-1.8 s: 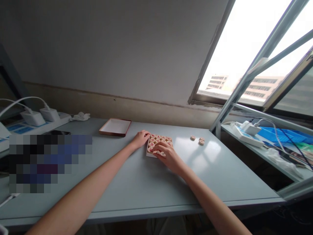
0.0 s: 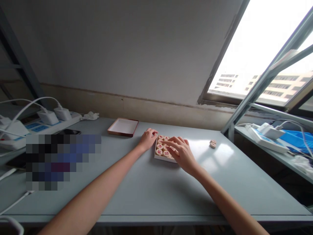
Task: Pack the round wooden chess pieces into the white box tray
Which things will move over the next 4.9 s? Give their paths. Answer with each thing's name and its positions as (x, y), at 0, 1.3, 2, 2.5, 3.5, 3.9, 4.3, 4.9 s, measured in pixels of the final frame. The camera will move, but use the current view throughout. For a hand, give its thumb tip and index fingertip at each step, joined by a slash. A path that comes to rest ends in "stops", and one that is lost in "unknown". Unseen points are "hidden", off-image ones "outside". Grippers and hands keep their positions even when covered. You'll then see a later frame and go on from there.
round wooden chess piece: (213, 142) (213, 142) (213, 142) (213, 142) (212, 144) (211, 145) (176, 150) (174, 155)
right hand: (165, 148)/(160, 143) (160, 155)/(153, 147) (162, 152)/(158, 152) (160, 154)/(154, 146) (202, 139)/(203, 133) (210, 145)/(211, 144) (177, 154)/(175, 149) (180, 147)/(179, 147)

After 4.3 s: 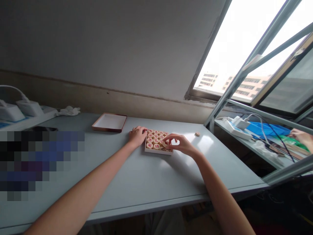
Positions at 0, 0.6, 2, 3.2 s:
round wooden chess piece: (197, 134) (197, 134) (171, 147) (170, 147)
right hand: (167, 146)/(164, 141) (169, 139)/(169, 140) (173, 151)/(167, 145) (169, 149)/(168, 146)

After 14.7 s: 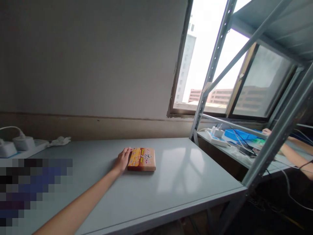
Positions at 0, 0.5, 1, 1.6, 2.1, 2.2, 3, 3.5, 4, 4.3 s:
printed cardboard box lid: hidden (142, 159) (142, 159) (139, 140) (101, 146) stops

